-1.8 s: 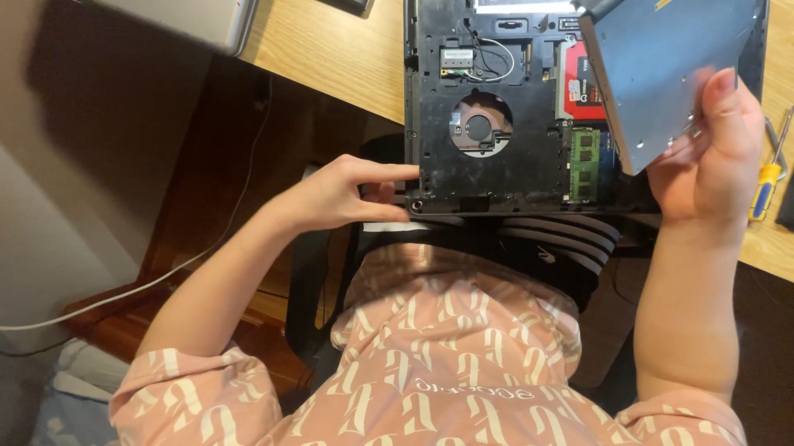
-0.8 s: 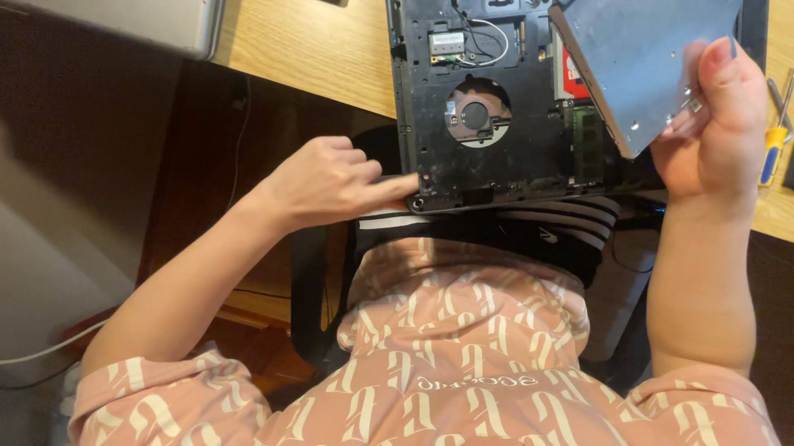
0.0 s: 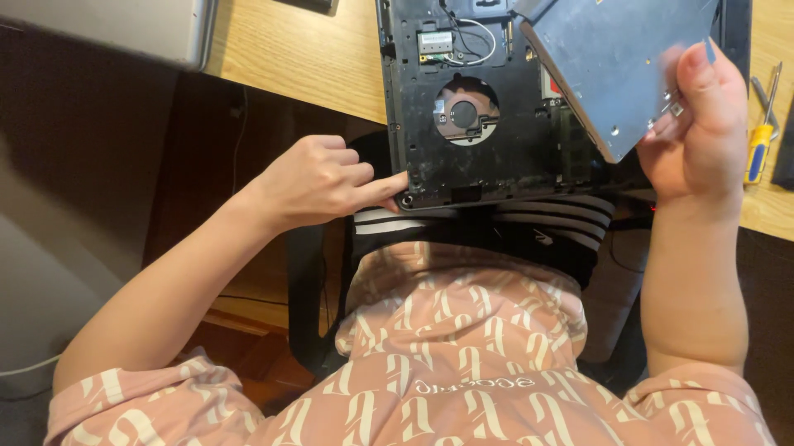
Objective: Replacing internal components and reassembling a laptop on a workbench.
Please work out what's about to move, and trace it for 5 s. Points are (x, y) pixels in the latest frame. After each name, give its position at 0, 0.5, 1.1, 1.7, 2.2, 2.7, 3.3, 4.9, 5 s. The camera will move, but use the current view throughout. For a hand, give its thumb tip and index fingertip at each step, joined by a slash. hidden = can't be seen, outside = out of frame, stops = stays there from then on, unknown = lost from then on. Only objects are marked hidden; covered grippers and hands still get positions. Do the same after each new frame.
silver optical drive: (617, 56) (603, 48) (603, 44) (580, 72) (466, 139) (308, 138) (320, 123) (336, 125) (331, 123)
left hand: (390, 210)/(402, 173) (394, 214)/(400, 127) (413, 221)/(408, 128) (374, 241)/(368, 150) (379, 165)/(401, 145) (244, 160)/(270, 149) (262, 140)/(286, 133) (272, 136)/(300, 142) (265, 135)/(293, 141)
right hand: (701, 63)/(679, 100) (690, 56)/(659, 71) (685, 55)/(659, 63) (668, 78)/(645, 82) (596, 115)/(583, 72) (710, 110)/(713, 89) (706, 114)/(703, 96) (716, 120)/(705, 107) (714, 119)/(701, 110)

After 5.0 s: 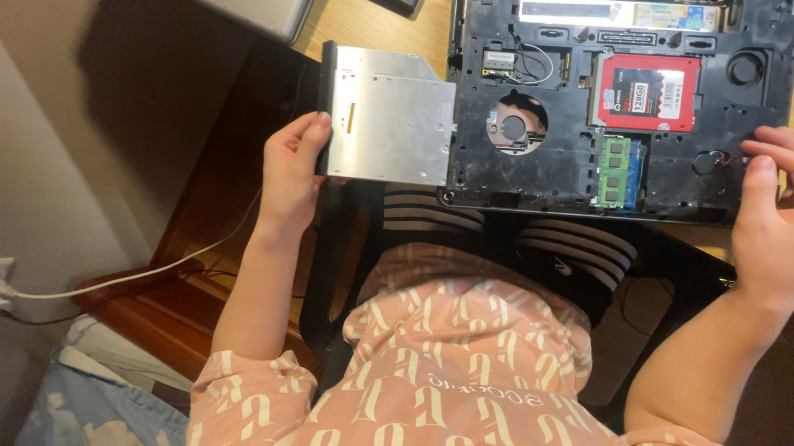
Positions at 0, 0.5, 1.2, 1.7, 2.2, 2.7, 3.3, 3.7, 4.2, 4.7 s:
silver optical drive: (386, 115) (362, 116) (375, 113) (389, 107) (397, 114) (390, 101) (395, 102) (429, 105) (440, 107) (515, 112)
black laptop: (610, 105) (610, 105) (610, 105) (610, 105) (610, 105) (610, 105) (610, 105) (610, 105) (610, 105) (636, 98)
left hand: (323, 118)/(346, 127) (306, 112)/(337, 119) (315, 111)/(333, 123) (327, 101)/(343, 105) (348, 112)/(365, 106) (341, 101)/(361, 91) (363, 107)/(342, 36) (413, 101)/(378, 48) (445, 101)/(431, 55) (489, 103)/(443, 50)
right hand: (763, 158)/(749, 148) (769, 157)/(754, 146) (772, 157)/(758, 149) (767, 158)/(755, 148) (774, 162)/(763, 154) (764, 159)/(761, 144) (758, 168)/(752, 151) (758, 170)/(751, 152) (786, 141)/(778, 130) outside

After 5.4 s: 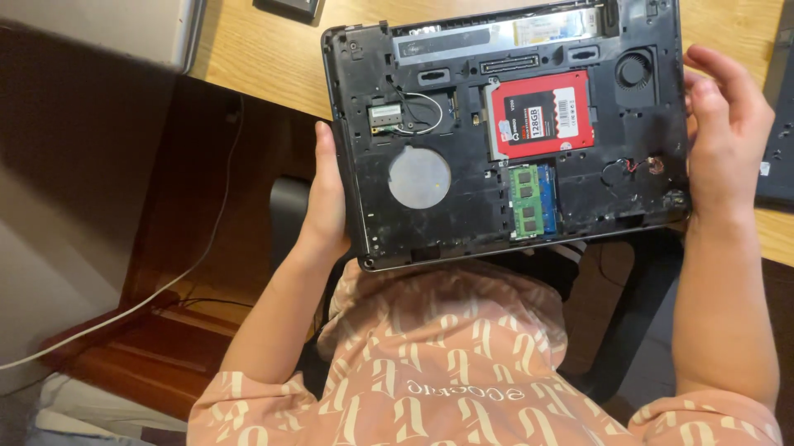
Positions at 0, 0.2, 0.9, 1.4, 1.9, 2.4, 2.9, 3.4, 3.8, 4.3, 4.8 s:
black laptop: (509, 134) (514, 131) (530, 122) (520, 124) (521, 121) (502, 117) (532, 122) (537, 121) (567, 111) (558, 120) (558, 116)
left hand: (316, 125)/(376, 125) (324, 116)/(386, 125) (345, 137)/(389, 153) (334, 142)/(380, 163) (326, 147)/(379, 160) (306, 158)/(333, 145) (323, 129)/(325, 134) (362, 110)/(340, 83) (376, 122)/(340, 77) (458, 225)/(478, 155) (441, 207)/(486, 152)
right hand: (702, 80)/(697, 54) (710, 79)/(703, 50) (719, 85)/(710, 65) (709, 87)/(698, 71) (709, 94)/(698, 80) (651, 173)/(657, 139) (641, 189)/(654, 162) (626, 200)/(653, 166) (641, 205)/(678, 167) (679, 244)/(716, 208) outside

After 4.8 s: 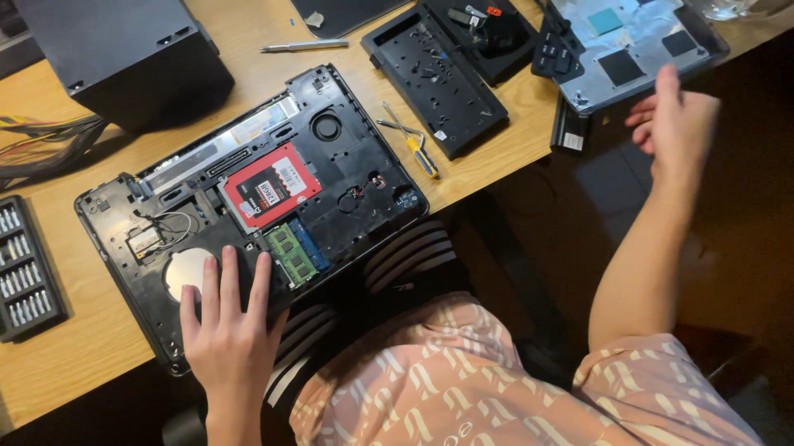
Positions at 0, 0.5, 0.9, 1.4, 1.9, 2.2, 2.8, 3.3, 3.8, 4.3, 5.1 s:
black laptop bottom cover: (633, 37) (700, 38) (656, 60) (370, 101) (336, 336) (307, 330) (257, 270) (263, 232) (257, 224) (253, 217) (267, 216)
left hand: (283, 309)/(265, 253) (277, 311)/(259, 255) (290, 302)/(260, 252) (162, 330)/(184, 256) (33, 363)/(85, 319) (59, 365)/(79, 313) (95, 339)/(37, 306) (156, 263)/(71, 246) (178, 255)/(83, 233) (179, 253)/(123, 222) (299, 299)/(294, 259)
right hand: (669, 66)/(645, 106) (707, 69)/(703, 75) (657, 106)/(649, 109) (472, 167)/(464, 156) (437, 194)/(438, 158) (451, 177)/(435, 161) (427, 172)/(416, 125) (379, 144)/(374, 103) (363, 143)/(361, 112) (340, 140)/(329, 108) (352, 279)/(336, 267)

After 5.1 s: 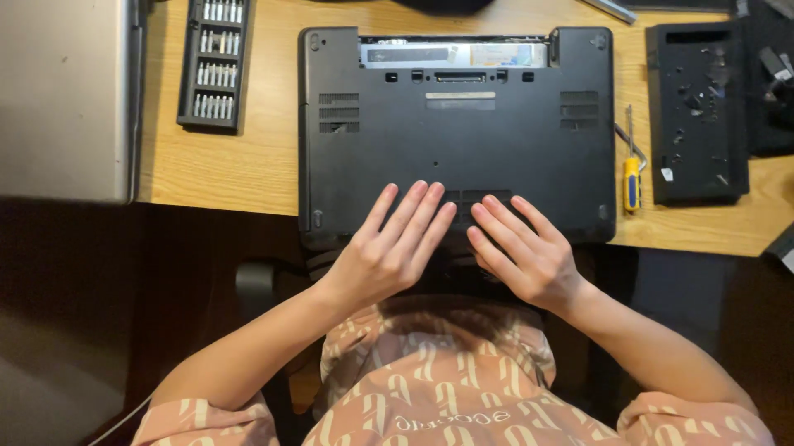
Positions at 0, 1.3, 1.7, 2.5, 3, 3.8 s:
yellow and blue screwdriver: (631, 167) (669, 168) (741, 215) (693, 158) (717, 108) (680, 21)
left hand: (424, 238)/(444, 199) (551, 251)/(586, 208) (530, 243)/(568, 197) (539, 234)/(581, 195) (540, 234)/(594, 198) (589, 110)/(597, 28)
right hand: (479, 246)/(475, 228) (617, 172)/(643, 164) (655, 212)/(661, 190) (650, 149)/(651, 141) (663, 108)/(666, 94) (633, 29)/(642, 21)

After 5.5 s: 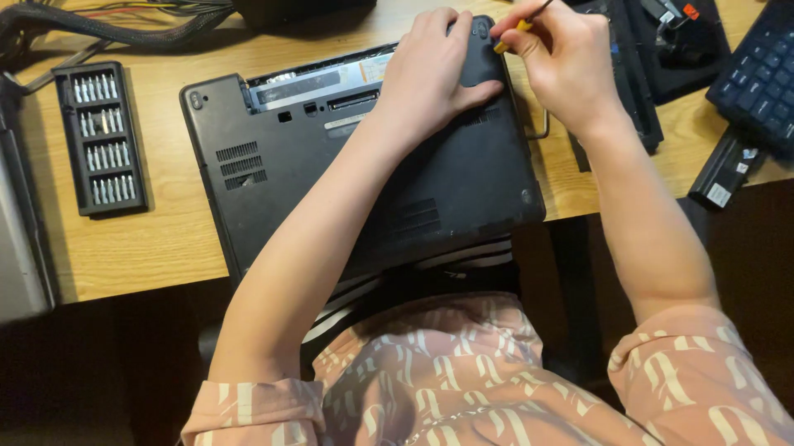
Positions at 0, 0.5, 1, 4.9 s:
yellow and blue screwdriver: (524, 25) (556, 70) (528, 65) hidden
right hand: (509, 29)/(511, 29) (541, 67)/(541, 67) (518, 72)/(519, 71) unknown

